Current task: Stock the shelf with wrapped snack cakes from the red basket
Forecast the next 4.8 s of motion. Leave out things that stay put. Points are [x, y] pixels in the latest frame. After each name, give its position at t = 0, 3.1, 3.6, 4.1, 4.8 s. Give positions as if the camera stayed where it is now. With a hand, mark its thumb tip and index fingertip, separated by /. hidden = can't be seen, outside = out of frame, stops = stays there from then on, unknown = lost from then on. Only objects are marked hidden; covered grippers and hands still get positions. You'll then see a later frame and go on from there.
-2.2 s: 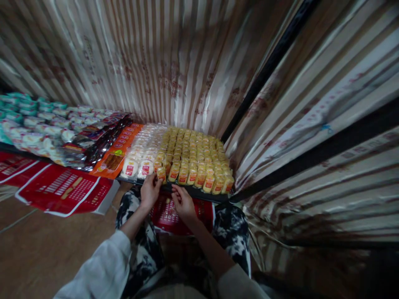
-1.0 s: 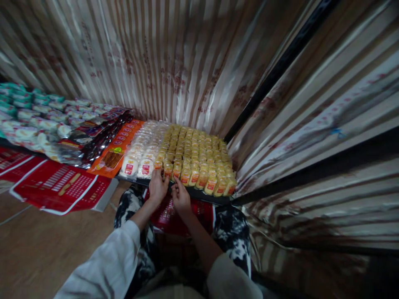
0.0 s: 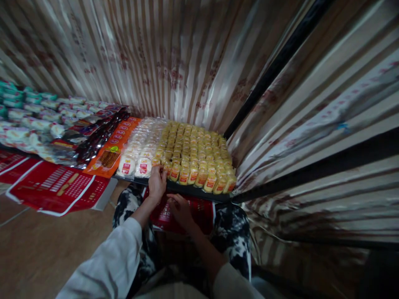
yellow wrapped snack cake: hidden [169, 208] [171, 214] [158, 194] [155, 168]
left hand: [165, 171]/[164, 168] [170, 209]/[169, 207] [170, 217]/[168, 210] [157, 196]/[154, 192] [153, 169]/[151, 165]

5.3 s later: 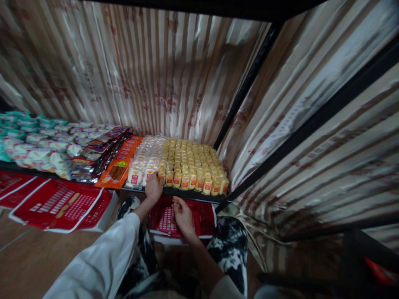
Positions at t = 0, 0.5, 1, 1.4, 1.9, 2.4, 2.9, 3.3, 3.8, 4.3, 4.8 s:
left hand: [161, 179]/[158, 173] [160, 180]/[156, 171] [164, 188]/[167, 176] [170, 194]/[179, 185] [173, 191]/[179, 182] [174, 192]/[179, 183] [175, 192]/[179, 183] [175, 192]/[180, 182] [174, 191]/[180, 182] [175, 193]/[184, 186] [191, 197]/[199, 189]
right hand: [175, 204]/[172, 198] [182, 197]/[179, 190] [191, 205]/[189, 201] [196, 221]/[193, 218] [191, 215]/[188, 213] [159, 157]/[159, 151] [160, 157]/[162, 151] [167, 156]/[170, 151] [192, 175]/[194, 166] [208, 198]/[208, 188] [203, 187]/[202, 178]

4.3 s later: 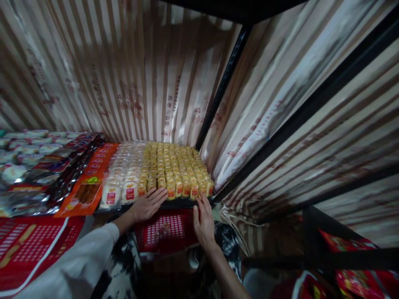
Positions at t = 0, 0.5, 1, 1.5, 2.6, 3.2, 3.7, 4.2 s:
left hand: [160, 206]/[169, 197] [178, 206]/[185, 196] [179, 206]/[183, 196] [179, 205]/[185, 194] [181, 205]/[185, 194] [179, 204]/[185, 193] [180, 203]/[183, 196] [180, 204]/[185, 193]
right hand: [196, 207]/[194, 196] [190, 196]/[188, 186] [168, 167]/[171, 160] [173, 162]/[177, 157] [168, 155]/[172, 150] [159, 153]/[163, 148] [150, 152]/[153, 147] [162, 150]/[166, 146]

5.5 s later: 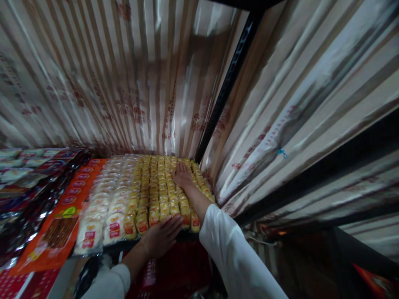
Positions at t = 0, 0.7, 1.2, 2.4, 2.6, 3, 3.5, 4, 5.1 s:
left hand: [177, 242]/[183, 226] [176, 242]/[182, 226] [175, 243]/[183, 227] [174, 241]/[183, 227] [174, 243]/[183, 231] [172, 243]/[181, 234] [151, 267]/[159, 251] [83, 267]/[90, 244] [82, 268]/[89, 243]
right hand: [172, 170]/[179, 165] [198, 236]/[208, 220] [192, 222]/[211, 213] [193, 225]/[211, 212] [194, 227]/[210, 215] [187, 241]/[184, 227] [181, 265]/[179, 250] outside/[152, 289] [74, 258]/[74, 238]

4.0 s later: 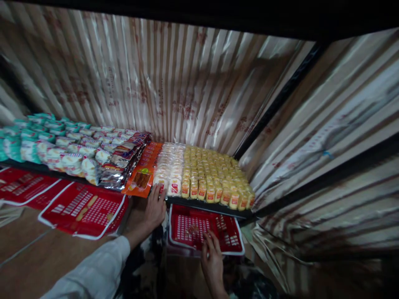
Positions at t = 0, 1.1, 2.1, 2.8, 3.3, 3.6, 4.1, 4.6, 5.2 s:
left hand: [163, 202]/[167, 190] [158, 204]/[162, 192] [159, 203]/[164, 193] [157, 210]/[164, 201] [138, 229]/[147, 224] [120, 240]/[132, 233] [87, 265]/[102, 260] [38, 258]/[56, 251] [6, 211]/[19, 211]
right hand: [206, 243]/[202, 232] [161, 194]/[158, 184] [157, 170]/[159, 164] [151, 208]/[151, 198] [133, 230]/[134, 220] [114, 243]/[119, 231] [77, 268]/[86, 253] [27, 264]/[31, 252] [71, 186]/[85, 174]

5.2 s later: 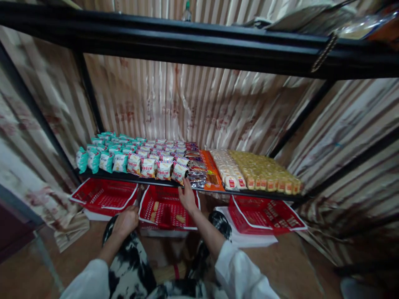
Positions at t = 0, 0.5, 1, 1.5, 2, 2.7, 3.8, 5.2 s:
left hand: [135, 214]/[138, 214] [156, 191]/[162, 188] [174, 189]/[180, 180] [169, 184]/[174, 180] [165, 183]/[169, 174] [165, 182]/[169, 173] [151, 181]/[151, 172] [145, 178]/[143, 165]
right hand: [180, 188]/[182, 179] [180, 181]/[182, 173] [180, 182]/[181, 171] [178, 181]/[178, 170] [179, 181]/[178, 170] [180, 180]/[178, 169] [165, 188]/[161, 179] [158, 200]/[154, 191]

